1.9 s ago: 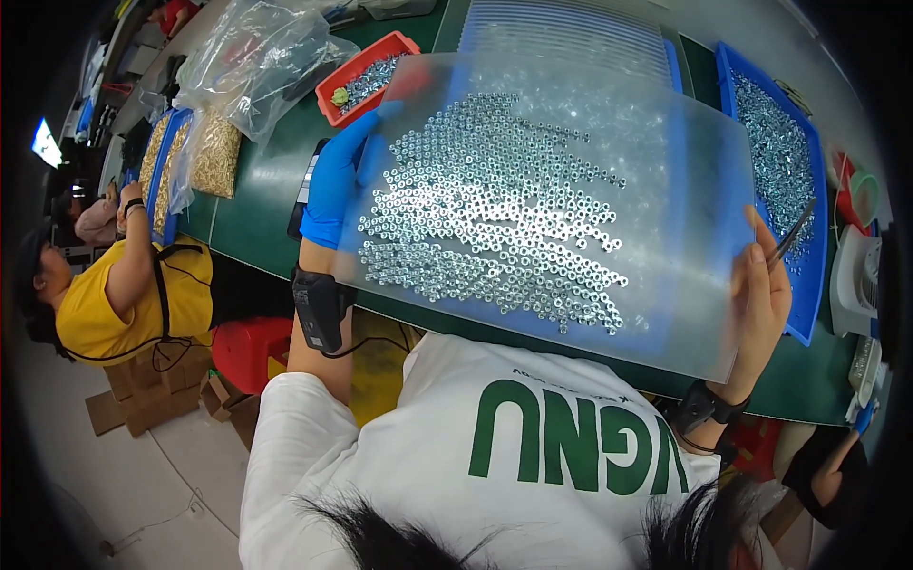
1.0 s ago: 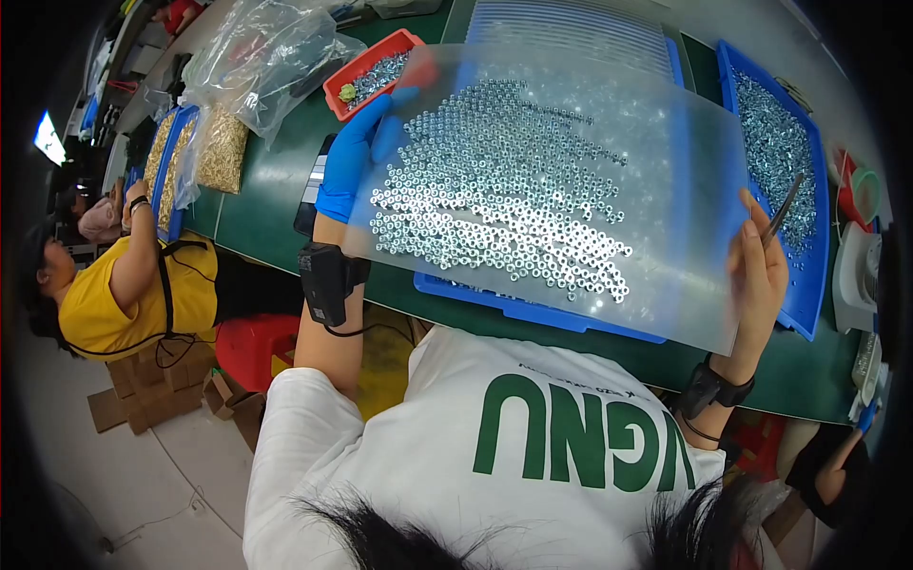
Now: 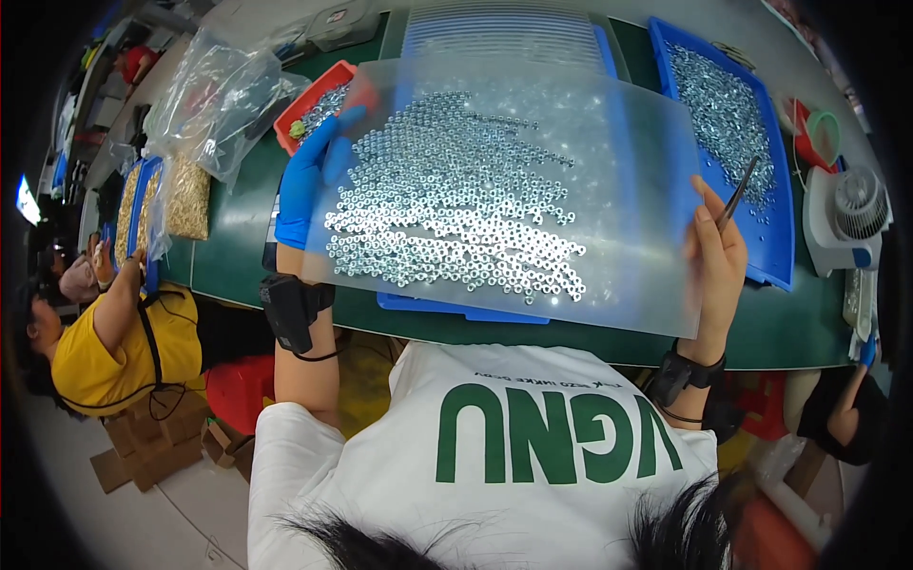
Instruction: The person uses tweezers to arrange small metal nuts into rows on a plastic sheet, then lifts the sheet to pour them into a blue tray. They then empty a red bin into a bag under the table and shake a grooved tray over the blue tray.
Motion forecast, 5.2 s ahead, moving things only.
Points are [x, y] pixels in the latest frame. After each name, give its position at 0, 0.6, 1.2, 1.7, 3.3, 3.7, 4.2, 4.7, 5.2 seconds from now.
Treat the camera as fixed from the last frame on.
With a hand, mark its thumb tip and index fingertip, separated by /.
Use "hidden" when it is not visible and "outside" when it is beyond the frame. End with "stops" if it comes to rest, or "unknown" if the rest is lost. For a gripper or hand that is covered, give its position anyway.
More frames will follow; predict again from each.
smooth translucent plastic sheet: [511, 192] [669, 179] [726, 154] [702, 152] [740, 165] [757, 160] [757, 160] [750, 170] [739, 157]
metal tweezers: [738, 194] hidden hidden [776, 286] [829, 268] [687, 246] [661, 273] stops
batch of small metal nuts: [449, 202] [592, 151] [738, 147] hidden hidden hidden hidden hidden hidden
left hand: [334, 119]/[362, 111] [520, 39]/[542, 48] outside/[647, 26] outside/[590, 17] outside unknown
right hand: [705, 209]/[697, 181] [758, 289]/[746, 256] [767, 287]/[757, 265] [756, 282]/[744, 256] [818, 254]/[807, 239] [699, 264]/[703, 244] [675, 282]/[681, 261] [705, 213]/[707, 180] [716, 196]/[702, 153]

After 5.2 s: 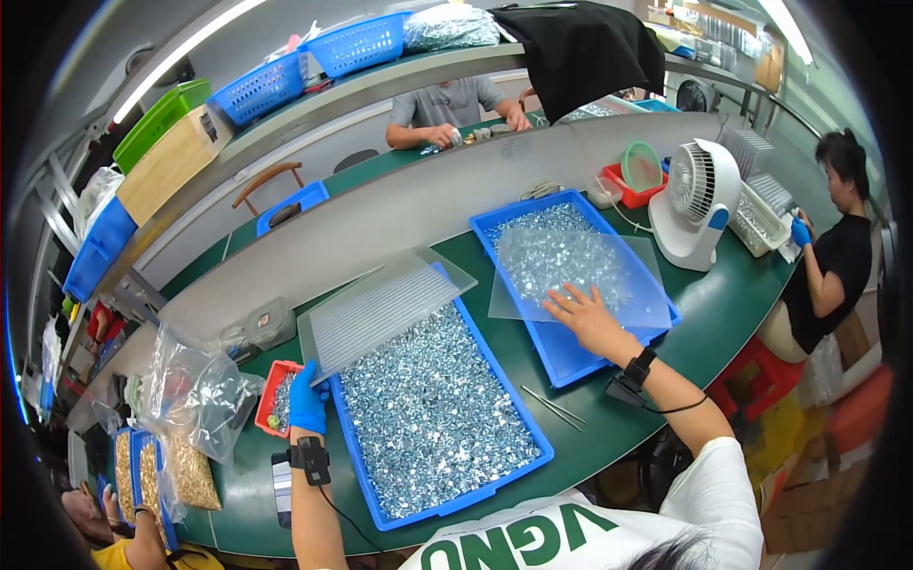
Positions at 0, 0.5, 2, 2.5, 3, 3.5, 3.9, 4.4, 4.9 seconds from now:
smooth translucent plastic sheet: [578, 276] [538, 235] [538, 235] [538, 235] [538, 235] [538, 235] hidden hidden hidden
clear grooved plastic tray: [382, 311] [358, 333] [557, 305] [530, 336] [537, 333] [542, 321] [539, 314] [491, 291] [480, 286]
small red plastic bin: [280, 399] [280, 399] [280, 399] [280, 399] [280, 399] [282, 416] [229, 496] outside outside
left hand: [310, 367]/[316, 365] [284, 404]/[289, 389] [306, 454]/[303, 445] [278, 415]/[267, 410] [272, 412]/[282, 427] [277, 397]/[282, 402] [227, 466]/[229, 465] outside outside
right hand: [577, 321]/[548, 303] [585, 311]/[558, 289] [675, 327]/[646, 307] [635, 345]/[614, 326] [639, 337]/[616, 326] [648, 329]/[631, 318] [656, 341]/[622, 330] [591, 314]/[570, 307] [582, 316]/[558, 312]

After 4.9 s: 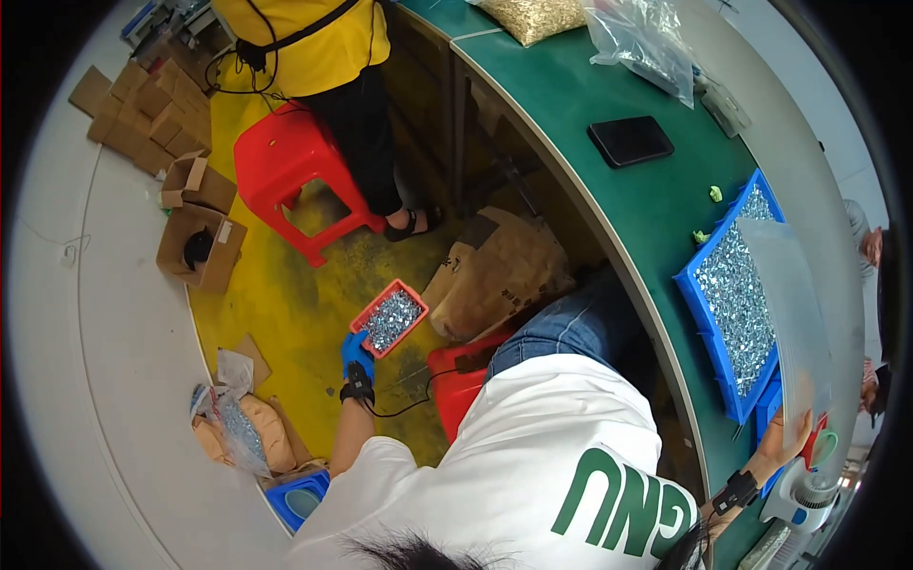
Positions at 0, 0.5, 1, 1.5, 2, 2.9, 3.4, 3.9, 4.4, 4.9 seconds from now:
clear grooved plastic tray: [792, 321] [795, 297] [795, 280] [790, 285] [781, 292] [793, 302] [810, 309] [826, 317] [824, 320] [817, 335]
small red plastic bin: [389, 318] [389, 259] [396, 293] [418, 277] [421, 295] [395, 323] [476, 313] [471, 280] [485, 239] [513, 230]
left hand: [363, 327]/[363, 318] [361, 280]/[359, 268] [370, 313]/[367, 304] [390, 301]/[387, 286] [385, 313]/[384, 294] [368, 348]/[367, 339] [448, 320]/[444, 320] [451, 288]/[445, 290] [463, 250]/[459, 248] [491, 238]/[487, 235]
right hand: [808, 416]/[807, 396] [814, 400]/[814, 380] [824, 372]/[820, 352] [828, 382]/[825, 361] [828, 392]/[824, 370] [829, 419]/[825, 395] [827, 434]/[836, 424] [843, 442]/[842, 420] [829, 435]/[847, 432] [833, 457]/[833, 436]

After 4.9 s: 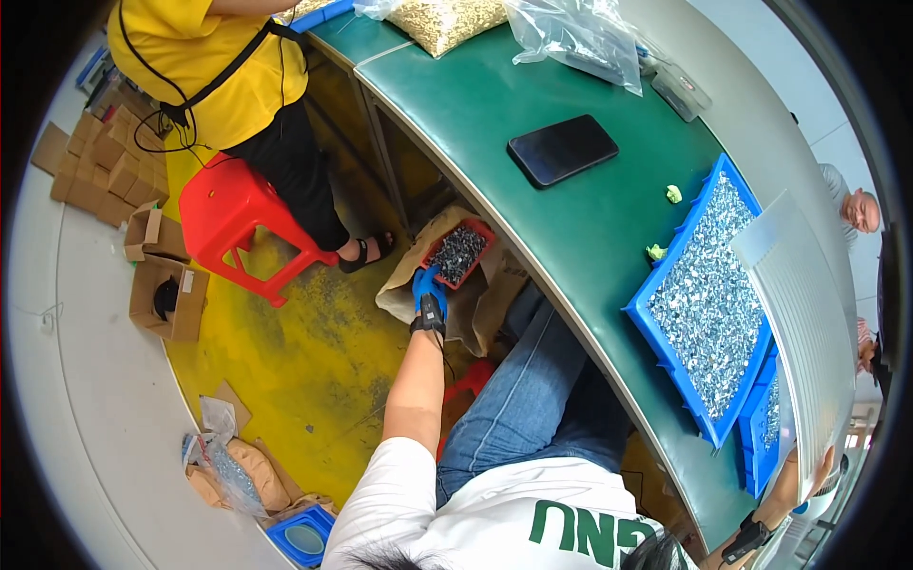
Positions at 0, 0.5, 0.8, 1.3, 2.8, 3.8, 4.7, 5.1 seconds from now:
clear grooved plastic tray: [802, 328] [800, 314] [805, 317] [809, 324] [810, 316] [773, 371] [767, 419] [767, 351]
small red plastic bin: [458, 254] [416, 304] [409, 307] [447, 273] [439, 284] [377, 284] [684, 131] [684, 131]
left hand: [435, 266]/[430, 263] [397, 312]/[394, 312] [395, 312]/[391, 314] [433, 278]/[432, 282] [459, 255]/[455, 252] [344, 287]/[344, 292] [643, 138]/[631, 148] [649, 270]/[655, 239]
right hand: [828, 455]/[826, 434] [830, 443]/[832, 420] [835, 440]/[833, 420] [834, 456]/[834, 439] [839, 426]/[839, 406] [785, 488]/[789, 458] [763, 513]/[768, 482] [790, 437]/[786, 409]

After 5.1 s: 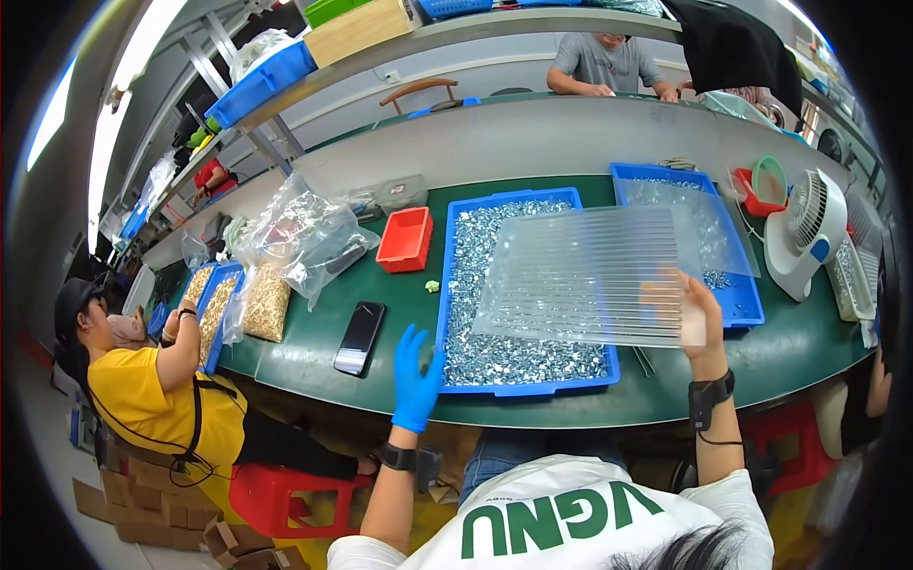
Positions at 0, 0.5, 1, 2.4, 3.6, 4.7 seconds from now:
clear grooved plastic tray: [588, 278] [647, 297] [659, 330] [583, 288] [611, 288] [617, 293]
large blue tray of metal nuts: [525, 292] [521, 293] [521, 322] [516, 310] stops
left hand: [443, 354]/[431, 333] [499, 386]/[496, 372] [470, 412]/[470, 397] [521, 277]/[514, 265] [498, 247]/[481, 235] [586, 254]/[588, 249]
right hand: [696, 281]/[667, 272] [747, 318]/[723, 301] [758, 308]/[732, 304] [669, 269]/[644, 265] [707, 270]/[680, 263] [705, 281]/[677, 273]

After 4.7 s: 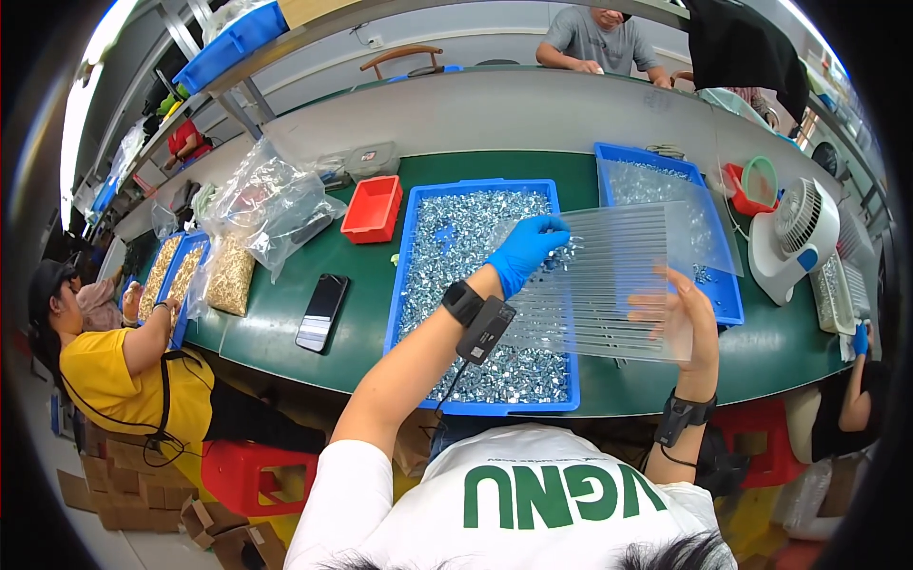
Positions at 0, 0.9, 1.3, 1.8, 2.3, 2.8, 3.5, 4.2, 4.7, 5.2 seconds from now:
clear grooved plastic tray: [592, 282] [606, 278] [605, 280] [607, 276] [605, 277] [606, 280] [620, 283] [627, 301] [580, 290] [564, 287]
left hand: [561, 237]/[564, 231] [476, 279]/[462, 259] [473, 297]/[463, 286] [571, 232]/[577, 236] [530, 243]/[523, 224] [533, 243]/[530, 215] [481, 255]/[475, 232] [480, 314]/[481, 299] [525, 272]/[519, 266] [463, 238]/[468, 238]
right hand: [688, 280]/[659, 267] [706, 288]/[680, 268] [695, 292]/[674, 272] [683, 292]/[665, 272] [678, 298]/[663, 276] [672, 305]/[659, 278] [719, 321]/[705, 288] [738, 326]/[719, 296] [667, 302]/[643, 278] [652, 296]/[628, 276]

